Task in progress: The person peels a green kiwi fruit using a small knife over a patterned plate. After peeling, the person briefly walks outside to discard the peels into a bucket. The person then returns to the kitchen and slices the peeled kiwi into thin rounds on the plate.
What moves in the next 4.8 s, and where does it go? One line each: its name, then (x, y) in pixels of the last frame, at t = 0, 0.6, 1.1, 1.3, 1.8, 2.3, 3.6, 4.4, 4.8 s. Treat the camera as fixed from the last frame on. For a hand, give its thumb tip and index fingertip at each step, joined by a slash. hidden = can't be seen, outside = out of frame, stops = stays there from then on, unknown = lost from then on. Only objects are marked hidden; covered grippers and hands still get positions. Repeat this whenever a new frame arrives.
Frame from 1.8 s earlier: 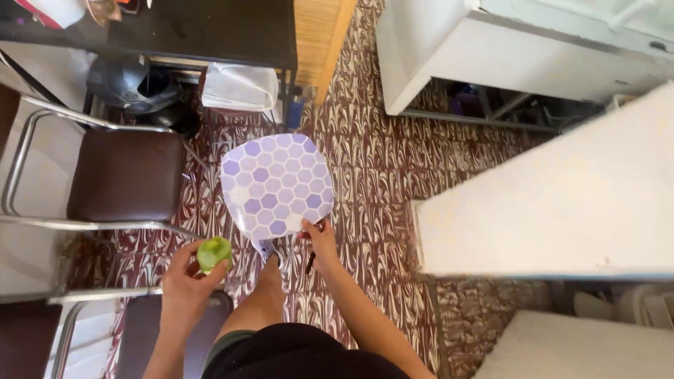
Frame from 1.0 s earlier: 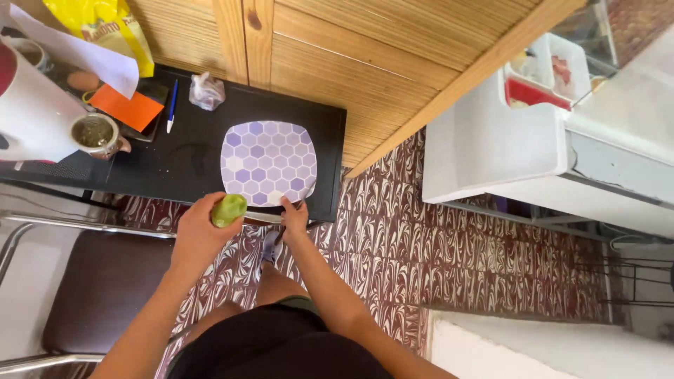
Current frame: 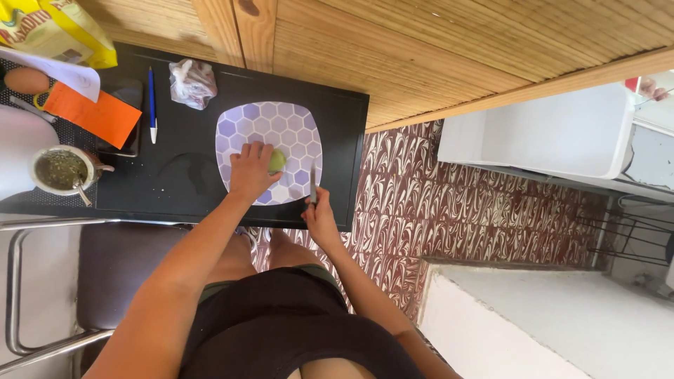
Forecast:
small dark-handled knife: (313, 187) (293, 181) (289, 174) stops
right hand: (314, 206)/(314, 192) (295, 198)/(293, 177) (291, 194)/(290, 174) (291, 192)/(289, 173) (290, 187)/(287, 170) (293, 195)/(291, 176) (287, 191)/(284, 172) (292, 197)/(289, 180) (288, 194)/(285, 175)

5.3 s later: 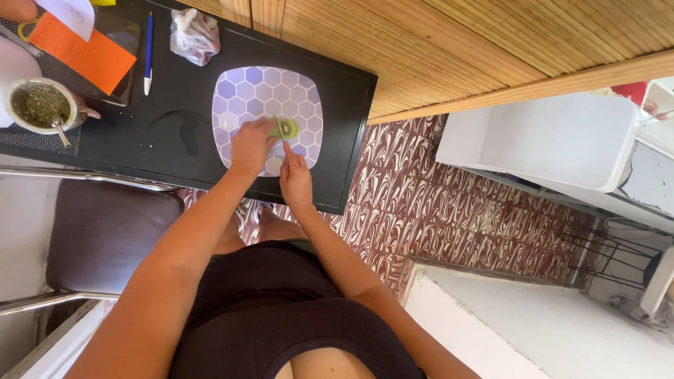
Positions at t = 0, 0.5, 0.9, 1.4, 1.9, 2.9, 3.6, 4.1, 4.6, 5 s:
small dark-handled knife: (284, 142) (283, 140) (286, 157) (286, 151) (283, 146) (286, 158) (284, 151) (281, 142) (280, 144) (286, 159)
right hand: (285, 163)/(284, 143) (285, 159)/(283, 139) (290, 177)/(288, 158) (290, 173)/(288, 154) (286, 163)/(285, 145) (291, 177)/(289, 160) (288, 169)/(285, 151) (284, 160)/(282, 142) (283, 163)/(281, 145) (289, 181)/(289, 162)

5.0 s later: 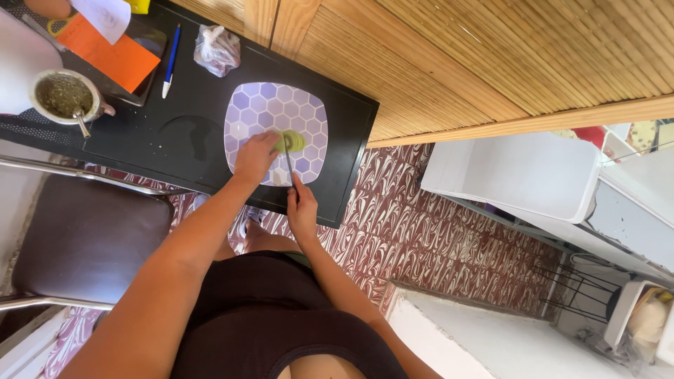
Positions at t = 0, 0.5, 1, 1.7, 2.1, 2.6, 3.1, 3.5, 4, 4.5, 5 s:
small dark-handled knife: (291, 169) (286, 160) (282, 155) (286, 163) (284, 159) (279, 152) (280, 169) (283, 163) (279, 154) (277, 156) (284, 165)
right hand: (292, 191)/(293, 173) (288, 177)/(289, 160) (283, 167)/(282, 152) (288, 184)/(289, 167) (286, 176)/(286, 159) (281, 165)/(281, 151) (285, 187)/(284, 171) (285, 180)/(286, 163) (281, 167)/(281, 154) (279, 169)/(279, 155) (286, 181)/(287, 165)

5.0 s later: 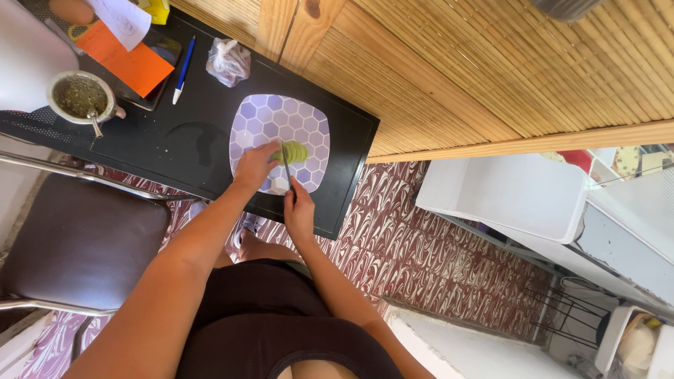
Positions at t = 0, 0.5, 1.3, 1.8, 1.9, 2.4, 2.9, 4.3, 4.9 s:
left hand: (277, 162)/(279, 149) (274, 161)/(279, 150) (276, 164)/(277, 152) (275, 166)/(276, 151) (274, 167)/(275, 152) (275, 169)/(274, 156) (267, 174)/(264, 155) (271, 169)/(270, 157) (272, 168)/(271, 155)
right hand: (290, 191)/(291, 176) (286, 182)/(287, 168) (283, 188)/(283, 176) (290, 195)/(290, 181) (291, 196)/(291, 181) (291, 191)/(292, 176) (293, 206)/(292, 190) (291, 201)/(291, 185) (287, 202)/(285, 187)

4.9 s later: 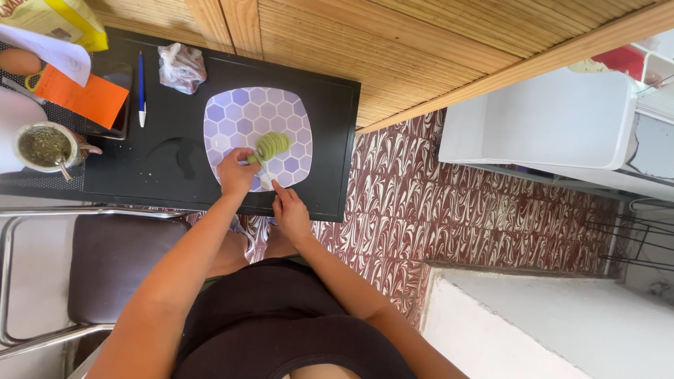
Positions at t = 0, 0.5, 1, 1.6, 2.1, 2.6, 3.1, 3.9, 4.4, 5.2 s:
small dark-handled knife: (271, 178) (267, 173) (275, 182) (267, 174) (268, 175) (265, 172) (269, 176) (264, 175) (260, 169) (263, 174)
right hand: (277, 198)/(272, 182) (272, 190)/(268, 175) (285, 203)/(279, 187) (275, 194)/(270, 177) (273, 193)/(269, 176) (271, 189)/(266, 174) (276, 195)/(271, 179) (272, 194)/(266, 177) (266, 186)/(261, 171) (269, 191)/(264, 175)

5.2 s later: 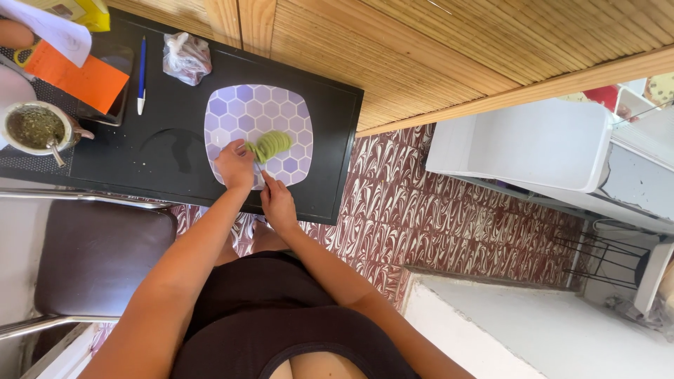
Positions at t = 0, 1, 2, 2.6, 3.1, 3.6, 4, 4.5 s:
small dark-handled knife: (261, 171) (289, 185) (284, 184) (252, 172) (249, 165) (266, 182) (272, 179) (279, 189)
left hand: (248, 152)/(244, 142) (234, 142)/(237, 126) (241, 161)/(240, 154) (235, 162)/(233, 153) (241, 160)/(239, 155) (239, 160)/(237, 155) (237, 158)/(235, 152) (257, 169)/(248, 165)
right hand: (266, 188)/(262, 171) (298, 209)/(296, 191) (294, 200)/(288, 184) (262, 191)/(253, 173) (259, 185)/(249, 165) (279, 203)/(269, 186) (285, 202)/(274, 182) (294, 213)/(285, 195)

